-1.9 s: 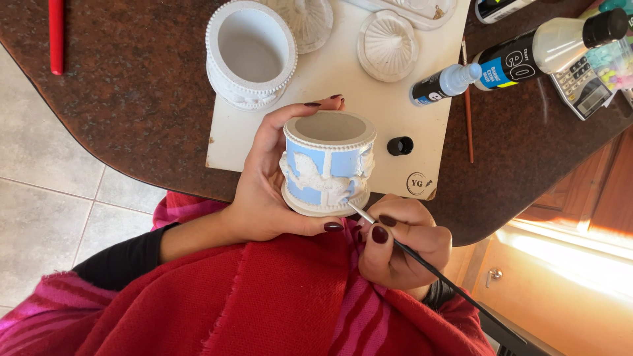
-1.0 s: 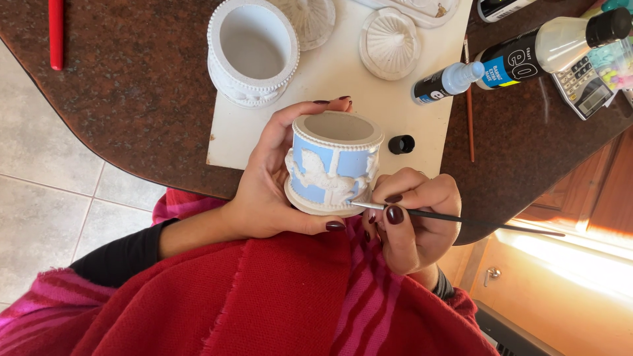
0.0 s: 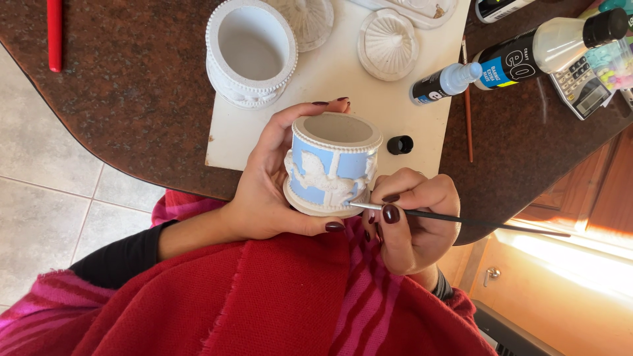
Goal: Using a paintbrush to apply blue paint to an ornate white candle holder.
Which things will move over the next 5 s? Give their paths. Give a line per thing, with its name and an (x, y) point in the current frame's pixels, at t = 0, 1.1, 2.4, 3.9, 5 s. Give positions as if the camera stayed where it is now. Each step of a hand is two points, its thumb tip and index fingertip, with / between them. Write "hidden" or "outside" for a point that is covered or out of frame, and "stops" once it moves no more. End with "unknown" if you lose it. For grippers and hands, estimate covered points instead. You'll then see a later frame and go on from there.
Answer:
thin black paintbrush: (457, 220) (457, 227) (430, 265) (424, 266) (416, 263)
right hand: (392, 206)/(404, 199) (392, 207)/(407, 201) (374, 216)/(388, 210) (376, 215)/(396, 221) (369, 206)/(390, 215)

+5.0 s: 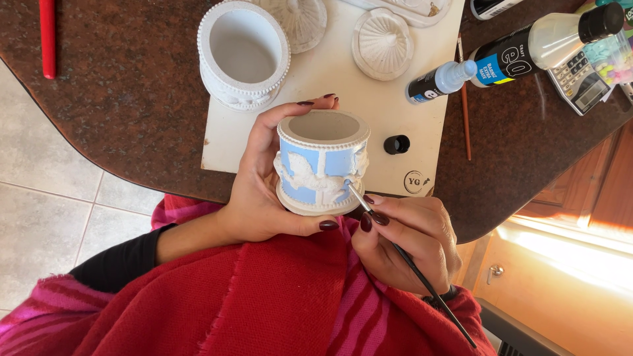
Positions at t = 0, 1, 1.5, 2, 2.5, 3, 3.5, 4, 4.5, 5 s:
thin black paintbrush: (411, 265) (420, 268) (420, 265) (421, 264) (425, 266) (429, 268) (451, 232) (457, 209) (453, 206) (456, 210)
right hand: (364, 208)/(385, 217) (380, 217)/(393, 224) (376, 211)/(393, 219) (377, 212)/(394, 221) (375, 215)/(394, 222) (378, 215)/(396, 222) (397, 210)/(420, 209) (393, 200)/(416, 197) (382, 197)/(407, 194) (380, 199)/(402, 197)

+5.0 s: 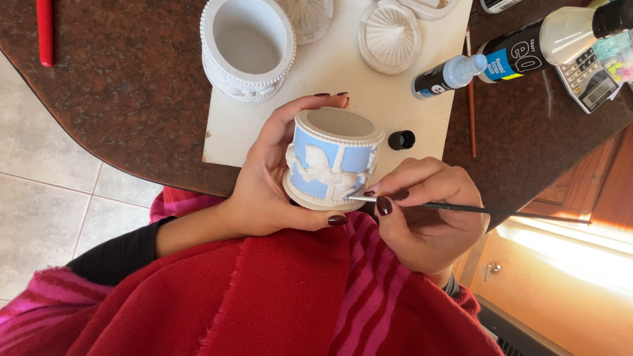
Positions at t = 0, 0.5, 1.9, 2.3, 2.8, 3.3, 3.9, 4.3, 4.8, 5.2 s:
thin black paintbrush: (463, 208) (468, 215) (476, 214) (477, 213) (468, 211) (452, 249) (443, 250) (445, 250) stops
right hand: (385, 195)/(408, 194) (383, 200)/(410, 198) (395, 194)/(421, 194) (395, 191)/(422, 191) (394, 193)/(421, 192) (384, 208)/(415, 212) (378, 210)/(404, 213) stops

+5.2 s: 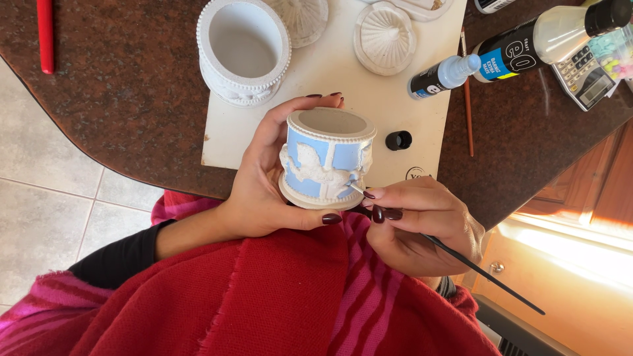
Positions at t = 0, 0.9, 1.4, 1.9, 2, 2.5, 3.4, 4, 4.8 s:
blue and white carousel candle holder: (326, 159) (326, 159) (325, 158) (326, 159) (323, 158) (324, 160) (347, 188) (335, 156) (338, 152)
thin black paintbrush: (446, 249) (448, 250) (453, 249) (456, 252) (447, 254) (477, 251) (429, 172) (559, 159) (452, 139)
left hand: (331, 218)/(314, 106) (330, 221)/(313, 105) (329, 221)/(312, 106) (329, 219)/(313, 106) (329, 217)/(311, 105) (325, 219)/(312, 105) (335, 228)/(342, 157) (320, 188)/(313, 136) (320, 184)/(316, 131)
right hand: (375, 210)/(401, 211) (381, 211)/(406, 211) (385, 208)/(409, 211) (383, 213)/(409, 213) (378, 212)/(402, 214) (403, 209)/(430, 212) (351, 196)/(407, 152) (489, 149)/(493, 140) (449, 139)/(436, 132)

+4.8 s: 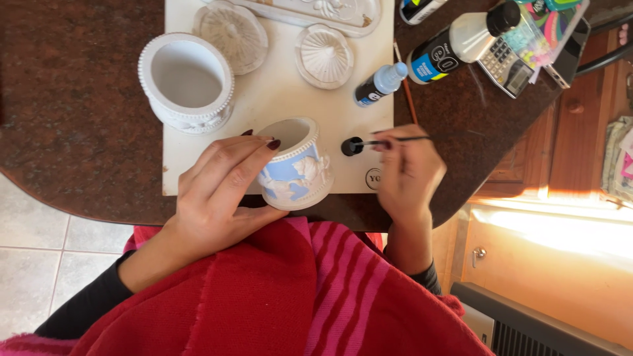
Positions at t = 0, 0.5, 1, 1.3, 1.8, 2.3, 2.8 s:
blue and white carousel candle holder: (295, 164) (273, 153) stops
thin black paintbrush: (398, 140) (404, 209) (376, 206) (381, 210) (361, 219) stops
left hand: (284, 196)/(270, 149) (272, 188)/(242, 140) (271, 189)/(241, 134) (272, 191)/(243, 141) stops
right hand: (395, 141)/(383, 136) (367, 191)/(369, 185) (343, 183)/(350, 180) (349, 186)/(358, 187) (333, 191)/(343, 196) stops

